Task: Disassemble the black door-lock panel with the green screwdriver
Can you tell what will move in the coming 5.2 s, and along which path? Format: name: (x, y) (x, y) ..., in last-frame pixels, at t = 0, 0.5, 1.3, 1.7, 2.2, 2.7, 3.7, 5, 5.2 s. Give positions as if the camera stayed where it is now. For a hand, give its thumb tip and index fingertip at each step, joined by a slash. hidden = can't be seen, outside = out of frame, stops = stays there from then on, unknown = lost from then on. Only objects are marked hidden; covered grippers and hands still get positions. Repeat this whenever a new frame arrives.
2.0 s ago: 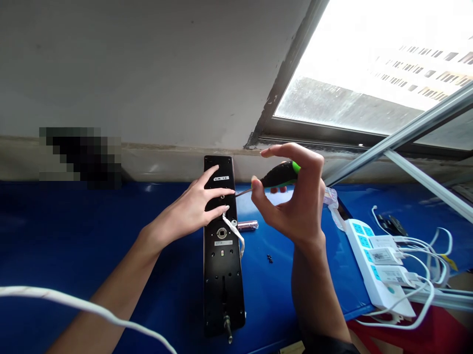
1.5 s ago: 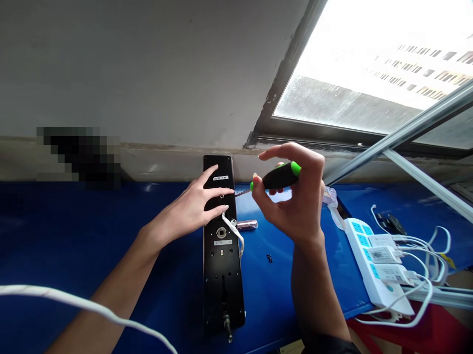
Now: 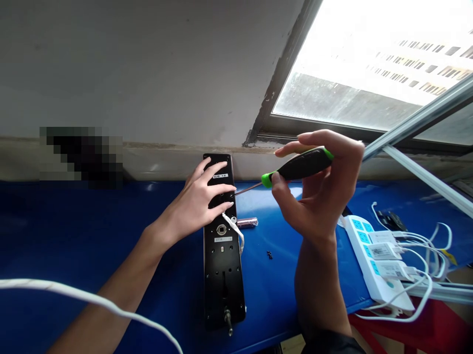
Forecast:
green and black screwdriver: (290, 171) (298, 197) (362, 239) (374, 240) (371, 241) (357, 238) (340, 244) stops
left hand: (231, 203)/(235, 192) (241, 213)/(241, 212) (278, 262)/(274, 268) (277, 262)/(276, 265) (276, 259)/(279, 260) (275, 258)/(277, 256) (274, 278)/(274, 260) (270, 264)/(268, 251) (270, 263)/(269, 251)
right hand: (279, 175)/(302, 146) (290, 201)/(284, 171) (337, 233)/(333, 210) (346, 235)/(343, 212) (341, 236)/(336, 211) (330, 234)/(324, 211) (319, 239)/(312, 219) stops

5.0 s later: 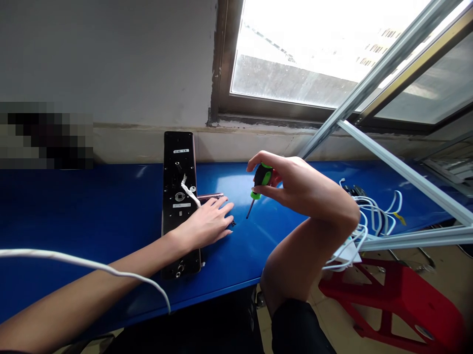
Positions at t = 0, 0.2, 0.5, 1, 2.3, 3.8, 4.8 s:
green and black screwdriver: (259, 184) (257, 185) (246, 182) (200, 172) (208, 213) stops
black perforated back plate: (180, 203) (180, 203) (180, 203) (180, 203) (179, 207) (231, 196) (264, 207)
short white wrapped cable: (192, 195) (192, 195) (192, 195) (192, 195) (195, 195) (218, 224) (218, 224)
left hand: (231, 230)/(231, 220) (230, 229)/(231, 219) (221, 222)/(222, 216) (192, 229)/(201, 221) (177, 209)/(184, 194) (210, 162)/(225, 152) (231, 188)/(217, 198)
right hand: (256, 191)/(251, 174) (255, 191)/(249, 175) (243, 189)/(238, 175) (207, 177)/(203, 171) (195, 197)/(199, 196) (239, 155)/(232, 157) (262, 176)/(258, 176)

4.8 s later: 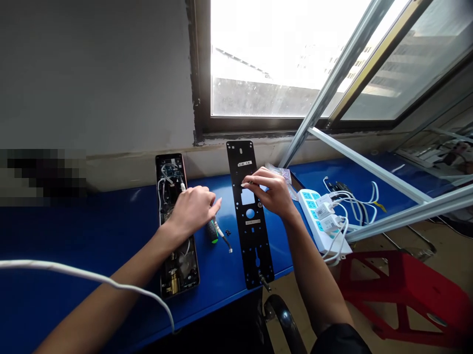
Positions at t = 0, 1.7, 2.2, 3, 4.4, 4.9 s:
black perforated back plate: (250, 212) hidden (235, 206) stops
short white wrapped cable: (221, 233) (221, 233) (221, 233) (174, 222) (167, 202) (164, 198)
left hand: (221, 199)/(209, 211) (220, 214)/(216, 211) (213, 216)/(207, 218) (162, 186)/(170, 183) (168, 191)/(173, 174) (168, 185)/(180, 176)

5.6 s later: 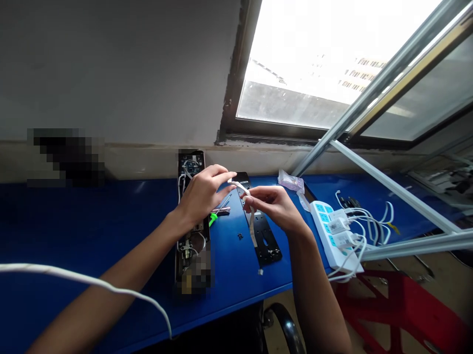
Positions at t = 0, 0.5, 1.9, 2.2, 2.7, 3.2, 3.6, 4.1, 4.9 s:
short white wrapped cable: (251, 203) (246, 205) (238, 199) (238, 199) (240, 205) (253, 204) (251, 207) (249, 207) (243, 200)
small square metal plate: hidden hidden (193, 220) (194, 221) (215, 213) (240, 215) (240, 217) (236, 218) (234, 217)
left hand: (233, 185)/(237, 176) (234, 213)/(236, 214) (190, 217)/(195, 211) (194, 217)/(194, 214) (213, 209)/(214, 205) (238, 210)/(237, 208) (237, 213)/(237, 210) (234, 214)/(233, 213) (214, 225)/(216, 218)
right hand: (244, 200)/(240, 202) (238, 211)/(240, 205) (213, 223)/(218, 217) (212, 226)/(217, 221) (241, 210)/(243, 205) (247, 207)/(250, 203) (245, 209)/(247, 204) (242, 211)/(243, 205) (229, 211)/(232, 207)

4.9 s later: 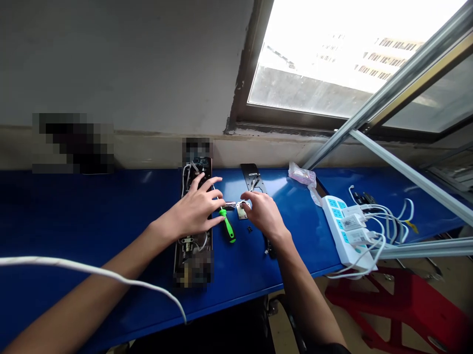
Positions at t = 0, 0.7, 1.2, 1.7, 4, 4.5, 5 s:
left hand: (223, 217)/(225, 209) (229, 215)/(223, 211) (207, 208)/(211, 196) (201, 206)/(202, 201) (213, 192)/(215, 193) (209, 191)/(210, 192) (193, 201)/(198, 204)
right hand: (238, 203)/(240, 198) (241, 208)/(243, 202) (225, 200)/(222, 200) (214, 199)/(210, 202) unknown

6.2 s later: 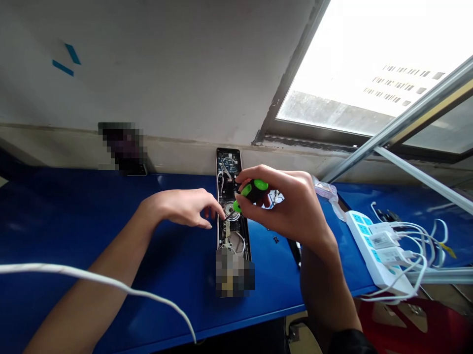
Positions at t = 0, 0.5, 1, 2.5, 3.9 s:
green and black screwdriver: (246, 197) (251, 195) (256, 203) (255, 199) (244, 207)
right hand: (244, 199)/(239, 188) (246, 198)/(242, 188) (251, 205)/(242, 191) (242, 186)/(262, 194) (244, 210)/(225, 188)

